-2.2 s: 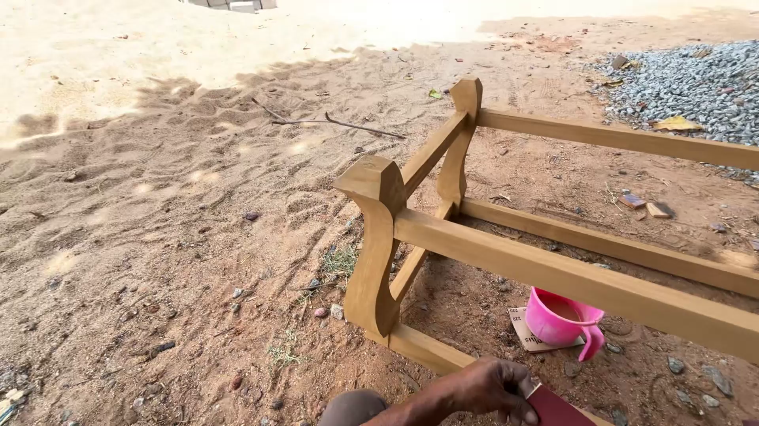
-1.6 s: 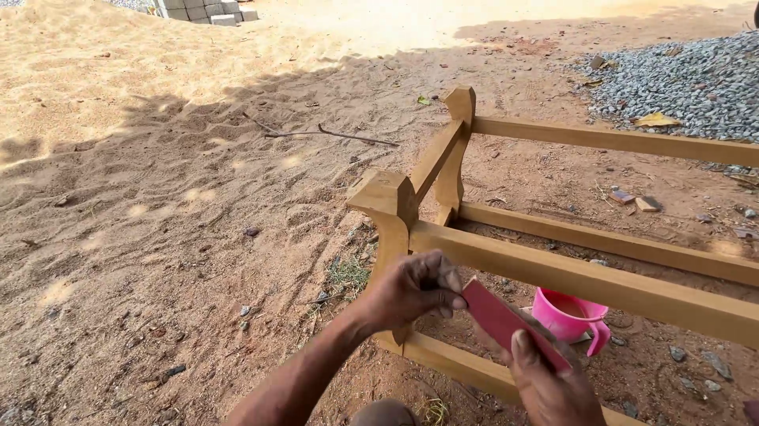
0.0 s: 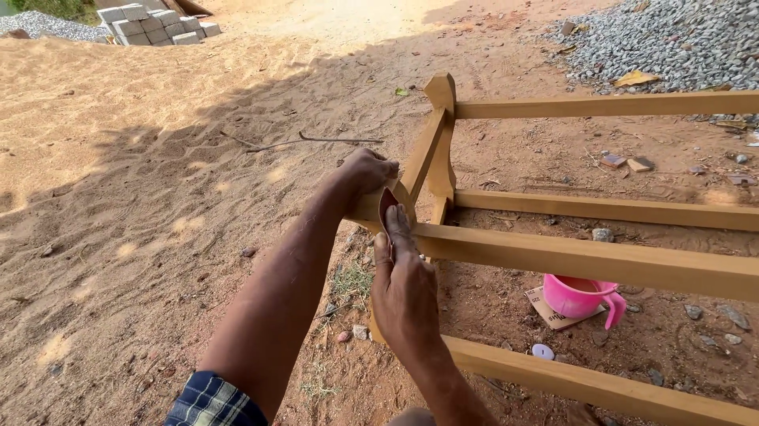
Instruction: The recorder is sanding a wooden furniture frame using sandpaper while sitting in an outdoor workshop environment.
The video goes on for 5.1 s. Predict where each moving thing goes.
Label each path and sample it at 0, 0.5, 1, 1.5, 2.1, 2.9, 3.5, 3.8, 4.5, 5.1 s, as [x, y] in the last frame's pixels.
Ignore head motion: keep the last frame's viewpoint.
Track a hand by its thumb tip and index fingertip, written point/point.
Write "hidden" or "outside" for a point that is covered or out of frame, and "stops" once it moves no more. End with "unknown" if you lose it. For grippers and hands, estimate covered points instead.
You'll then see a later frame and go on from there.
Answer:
folded red sandpaper: [388, 213] [400, 176] [394, 206] [400, 176] [396, 186] [395, 203] [399, 174] [396, 168] [405, 185] [407, 189]
left hand: [398, 160]/[393, 175] [397, 161]/[397, 174] [396, 158]/[392, 169] [397, 159]/[394, 169] [397, 158]/[389, 169] [395, 156]/[388, 169] [397, 155]/[389, 166] [398, 151]/[390, 165] [396, 152]/[381, 165] [397, 155]/[375, 163]
right hand: [385, 226]/[401, 203] [400, 197]/[408, 183] [392, 226]/[403, 194] [397, 200]/[407, 179] [400, 208]/[405, 187] [394, 225]/[401, 196] [397, 200]/[403, 174] [395, 193]/[402, 168] [400, 204]/[414, 187] [402, 205]/[414, 191]

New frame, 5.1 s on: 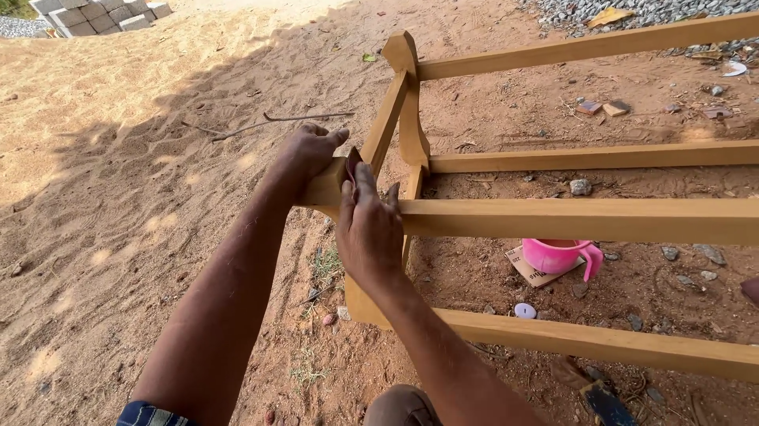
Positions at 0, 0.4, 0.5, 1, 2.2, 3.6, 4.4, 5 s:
folded red sandpaper: [352, 169] [358, 170] [351, 188] [357, 166] [347, 195] [342, 192] [373, 157] [443, 182]
left hand: [347, 133]/[327, 144] [347, 132]/[329, 149] [348, 131]/[329, 149] [345, 129]/[324, 142] [339, 123]/[313, 130] [329, 122]/[312, 127] [330, 124]/[317, 133] [326, 121]/[317, 134]
right hand: [347, 187]/[363, 170] [351, 181]/[370, 168] [339, 203]/[365, 181] [352, 180]/[366, 168] [341, 211]/[359, 186] [339, 215]/[361, 177] [368, 155]/[372, 162] [446, 188]/[444, 179]

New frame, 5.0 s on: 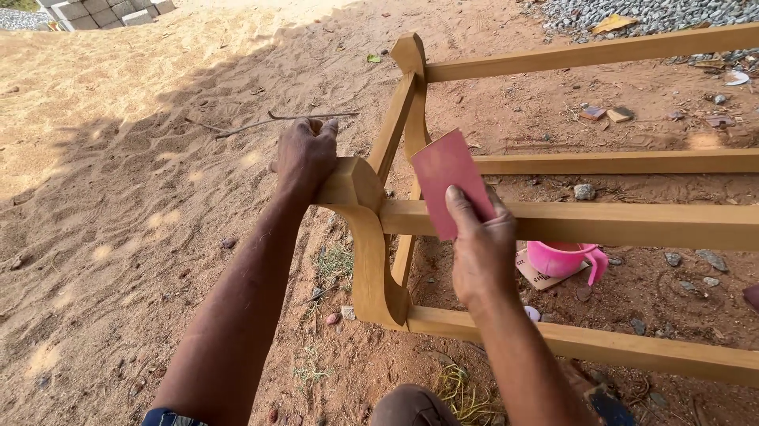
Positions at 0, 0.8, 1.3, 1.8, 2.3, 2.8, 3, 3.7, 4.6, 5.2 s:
folded red sandpaper: [452, 185] [352, 191] [345, 193] [347, 182] [358, 198] [371, 200] [358, 175] [357, 182] [432, 131] [489, 153]
left hand: [334, 121]/[324, 133] [336, 120]/[321, 129] [332, 122]/[315, 128] [329, 120]/[314, 129] [330, 120]/[315, 130] [329, 121]/[313, 129] [330, 121]/[314, 128] [333, 121]/[315, 129] [342, 125]/[338, 121] [387, 251]/[380, 179]
right hand: [455, 191]/[453, 181] [358, 233]/[369, 196] [348, 226]/[359, 190] [356, 220]/[364, 199] [358, 229]/[366, 200] [371, 228]/[380, 208] [363, 208]/[371, 184] [362, 217]/[370, 188] [440, 156]/[442, 147] [493, 166]/[501, 159]

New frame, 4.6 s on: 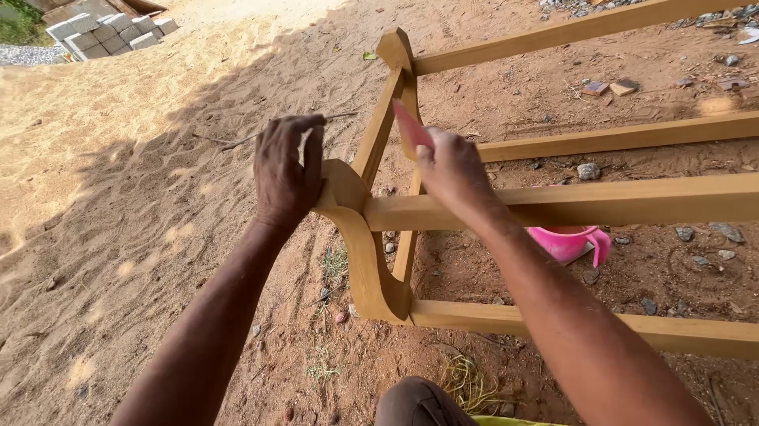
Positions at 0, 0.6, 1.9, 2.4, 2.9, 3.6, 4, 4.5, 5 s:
folded red sandpaper: [412, 128] [473, 144] [483, 140] [486, 138] [486, 137] [485, 138] [485, 137] [484, 136] [496, 130]
left hand: [317, 131]/[315, 128] [373, 252]/[363, 181] [373, 251]/[378, 201] [373, 254]/[380, 201] [411, 278]/[373, 257] [372, 233]/[349, 220] [380, 241]/[350, 218] [408, 250]/[376, 225] [403, 280]/[376, 269]
right hand: [421, 152]/[425, 142] [478, 158]/[488, 149] [487, 152]/[491, 142] [491, 152]/[495, 140] [488, 151]/[494, 139] [488, 152]/[497, 141] [490, 151]/[498, 138] [491, 148]/[498, 135] [501, 142]/[504, 129]

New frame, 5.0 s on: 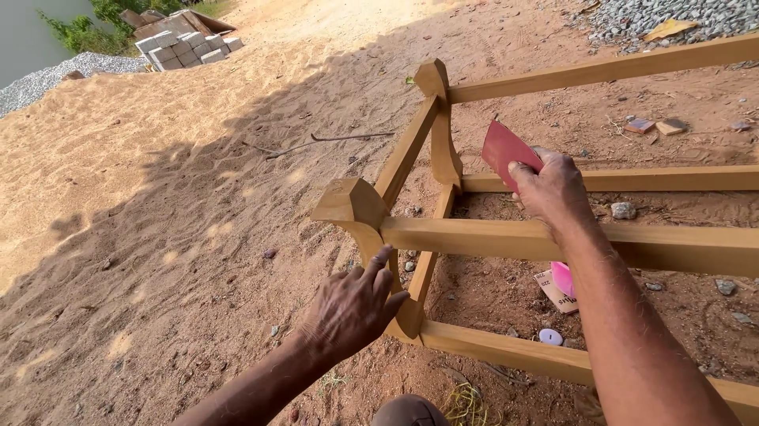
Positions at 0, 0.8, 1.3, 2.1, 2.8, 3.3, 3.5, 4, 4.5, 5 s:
folded red sandpaper: [510, 155] [498, 202] [425, 239] [371, 217] [375, 196] [369, 201] [365, 210] [380, 195] [379, 220] [381, 189]
left hand: [404, 294]/[380, 281] [378, 221]/[348, 179] [347, 167]/[339, 177] [356, 138]/[344, 153] [364, 140]/[341, 152] [365, 140]/[343, 152] [364, 140]/[341, 152] [361, 138]/[338, 149] stops
right hand: [513, 167]/[518, 155] [501, 215]/[492, 201] [422, 249]/[416, 240] [361, 240]/[383, 217] [370, 219]/[386, 208] [363, 220]/[387, 203] [355, 235]/[382, 210] [371, 215]/[397, 194] [375, 233]/[395, 215] [374, 208]/[400, 186]

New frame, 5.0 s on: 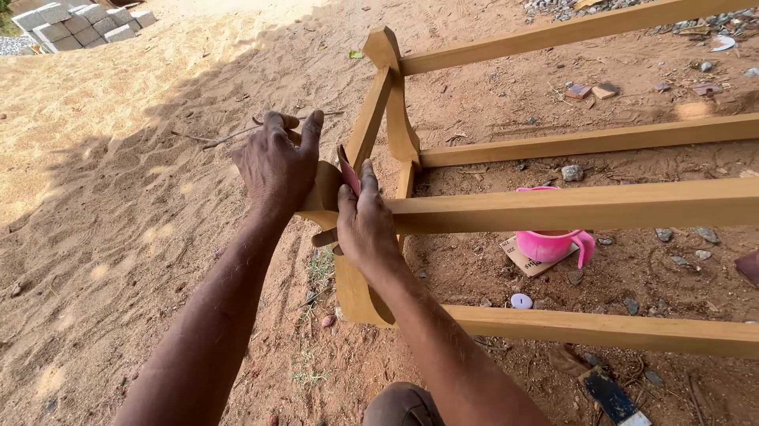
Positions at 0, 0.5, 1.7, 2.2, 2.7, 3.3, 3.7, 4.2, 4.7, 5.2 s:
folded red sandpaper: [349, 173] [342, 203] [328, 193] [319, 179] [311, 177] [318, 170] [299, 184] [312, 173] [316, 185] [327, 184]
left hand: [319, 117]/[293, 129] [316, 114]/[290, 127] [295, 108]/[298, 141] [297, 136]/[308, 171] [296, 137]/[304, 171] [298, 135]/[304, 173] [292, 132]/[300, 167] [270, 124]/[302, 165] stops
right hand: [344, 194]/[368, 169] [338, 216]/[355, 190] [321, 233]/[338, 198] [320, 207]/[331, 174] [309, 214]/[321, 185] [319, 210]/[329, 196] [305, 220]/[313, 189] [312, 198]/[323, 184] [313, 223]/[323, 199] [322, 212]/[330, 197]

